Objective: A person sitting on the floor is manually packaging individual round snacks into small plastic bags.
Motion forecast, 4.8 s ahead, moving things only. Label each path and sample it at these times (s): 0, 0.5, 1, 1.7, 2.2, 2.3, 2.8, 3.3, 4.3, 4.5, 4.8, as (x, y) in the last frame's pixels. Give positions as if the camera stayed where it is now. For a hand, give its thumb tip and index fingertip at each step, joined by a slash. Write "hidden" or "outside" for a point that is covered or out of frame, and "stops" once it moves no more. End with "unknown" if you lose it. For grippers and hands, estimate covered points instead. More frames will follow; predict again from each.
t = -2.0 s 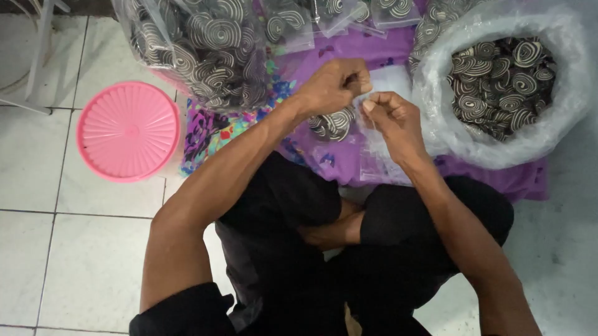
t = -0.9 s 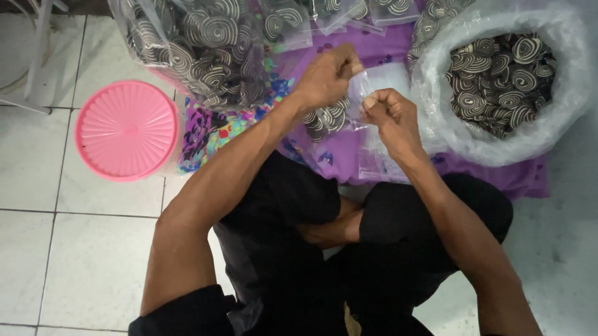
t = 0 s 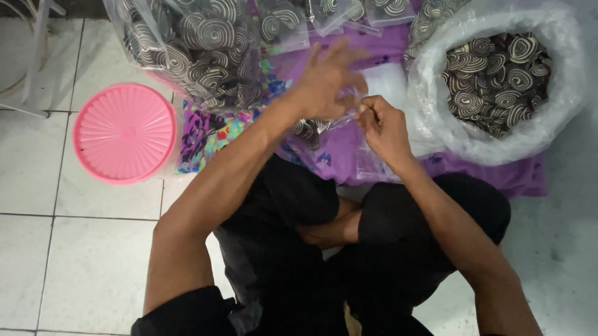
small clear bag filled with spiral snacks: (322, 121) (320, 122) (320, 119) (313, 115) (317, 111) (318, 111) (332, 84) (316, 62) (311, 53) stops
small clear zip bag: hidden hidden hidden hidden hidden hidden hidden (381, 91) (369, 93) (356, 94) (341, 104)
left hand: (350, 108)/(360, 101) (338, 105)/(340, 107) (321, 83)/(322, 85) (315, 88)/(328, 86) (318, 77)/(336, 81) (334, 70)/(337, 50) (330, 66)/(330, 57) (310, 101)/(297, 85) (310, 90)/(321, 85) (332, 91)/(354, 77) (330, 83)/(344, 88)
right hand: (365, 108)/(359, 113) (357, 109)/(357, 112) (365, 103)/(361, 106) (350, 107)/(353, 94) (348, 108)/(346, 102) (352, 105)/(348, 109) (357, 96)/(376, 65) (356, 112)/(360, 95) (348, 135)/(361, 99) (368, 117)/(356, 100) (378, 101)/(373, 89)

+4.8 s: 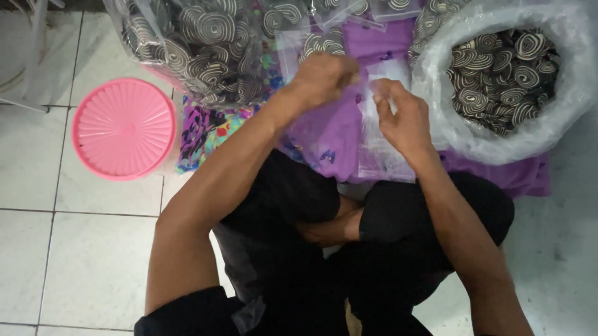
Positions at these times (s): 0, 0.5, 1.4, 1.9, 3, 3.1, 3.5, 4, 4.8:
small clear zip bag: (344, 101) (351, 79) (332, 105) (362, 100) (363, 103) (363, 104) (376, 116) (353, 109) (335, 130)
left hand: (333, 79)/(346, 84) (349, 80)/(313, 82) (347, 70)/(351, 74) (369, 85)/(363, 87) (365, 136)/(385, 45) (366, 135)/(385, 51) (368, 148)/(404, 69) (361, 131)/(381, 61) (359, 147)/(380, 83)
right hand: (381, 98)/(377, 86) (378, 89)/(379, 86) (365, 98)/(363, 94) (393, 83)/(388, 97) (384, 88)/(380, 85) (382, 92)/(380, 86) (384, 90)/(404, 81) (382, 98)/(367, 91) (359, 118)/(344, 118)

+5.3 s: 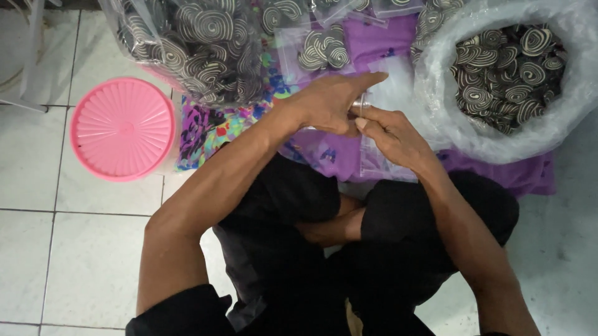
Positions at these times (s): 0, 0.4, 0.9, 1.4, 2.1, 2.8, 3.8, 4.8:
small clear zip bag: (341, 117) (345, 114) (344, 105) (343, 108) (348, 107) (361, 107) (353, 101) (348, 103)
round spiral snack: hidden hidden hidden hidden (494, 63) (382, 104) hidden hidden
left hand: (359, 134)/(386, 76) (354, 140)/(390, 82) (360, 127)/(384, 68) (356, 133)/(381, 86) (364, 133)/(389, 81) (377, 131)/(397, 85) (374, 127)/(393, 66) (363, 130)/(388, 81)
right hand: (361, 120)/(346, 111) (355, 124)/(347, 115) (457, 64)/(449, 88) (478, 71)/(475, 40) (488, 61)/(496, 62) (389, 113)/(375, 108) (450, 67)/(447, 64) (486, 73)/(488, 65)

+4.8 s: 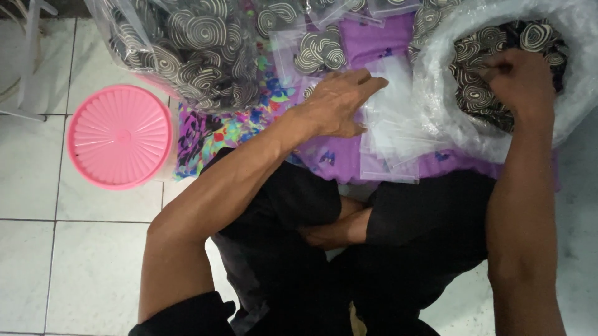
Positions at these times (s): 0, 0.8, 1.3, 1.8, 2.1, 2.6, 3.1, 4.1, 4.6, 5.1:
small clear zip bag: (344, 106) (357, 117) (363, 107) (360, 95) (362, 95) (363, 99) (361, 99) (361, 103) (358, 106) (354, 104)
round spiral snack: (484, 65) (380, 109) hidden hidden hidden hidden hidden hidden hidden hidden
round spiral snack: hidden hidden hidden hidden hidden hidden hidden hidden (483, 58) (493, 51)
left hand: (360, 133)/(384, 84) (377, 141)/(395, 79) (387, 126)/(412, 58) (388, 111)/(400, 42) (398, 114)/(400, 55) (388, 125)/(403, 64) (385, 125)/(400, 65) (386, 136)/(402, 64) (380, 135)/(400, 71) (380, 133)/(397, 69)
right hand: (484, 71)/(485, 63) (388, 116)/(382, 111) (381, 119)/(380, 122) (388, 109)/(382, 100) (480, 57)/(476, 49) (502, 51)/(536, 18) (506, 50)/(535, 29) (477, 55)/(488, 47) (485, 59)/(492, 53) (514, 45)/(506, 39)

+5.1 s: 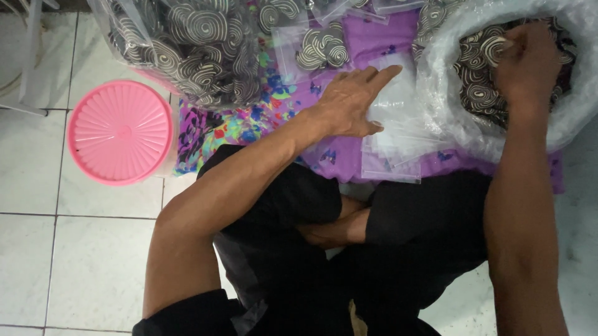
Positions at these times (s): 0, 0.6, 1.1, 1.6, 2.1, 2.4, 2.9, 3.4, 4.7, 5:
small clear zip bag: (355, 103) (356, 100) (363, 103) (366, 103) (360, 95) (361, 93) (360, 91) (360, 93) stops
round spiral snack: (498, 50) (422, 83) (385, 106) hidden hidden hidden hidden hidden hidden hidden
left hand: (381, 132)/(400, 67) (383, 126)/(395, 58) (386, 130)/(401, 64) (383, 129)/(402, 65) (383, 118)/(400, 48) (382, 118)/(403, 45) (382, 117)/(400, 47) (385, 118)/(403, 51) (384, 122)/(406, 57) (383, 123)/(405, 60)
right hand: (519, 44)/(512, 38) (435, 71)/(436, 66) (399, 97)/(389, 95) (403, 106)/(383, 95) (389, 111)/(373, 107) (390, 114)/(375, 102) (452, 67)/(428, 74) (498, 49)/(503, 34) (483, 56)/(484, 36) (486, 51)/(493, 36)

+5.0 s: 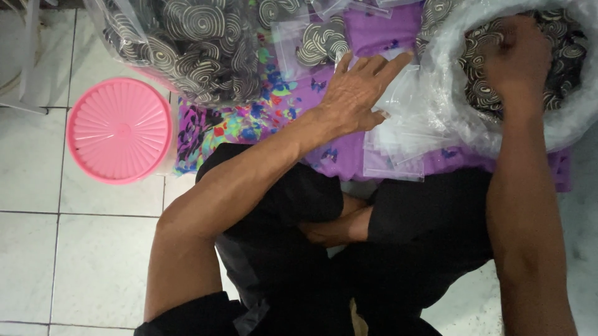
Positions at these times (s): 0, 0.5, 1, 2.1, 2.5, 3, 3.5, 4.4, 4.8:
round spiral snack: hidden hidden hidden hidden hidden hidden (518, 62) (519, 51) (452, 66)
left hand: (385, 120)/(408, 55) (385, 119)/(407, 56) (388, 116)/(404, 50) (386, 117)/(407, 37) (381, 127)/(403, 58) (383, 124)/(401, 56) stops
right hand: (491, 45)/(499, 29) (494, 55)/(499, 38) (522, 38)/(529, 28) (409, 97)/(390, 87) (391, 109)/(385, 110) (527, 58)/(525, 46) (522, 73)/(528, 39) (542, 45)/(542, 31) (460, 61)/(459, 58)

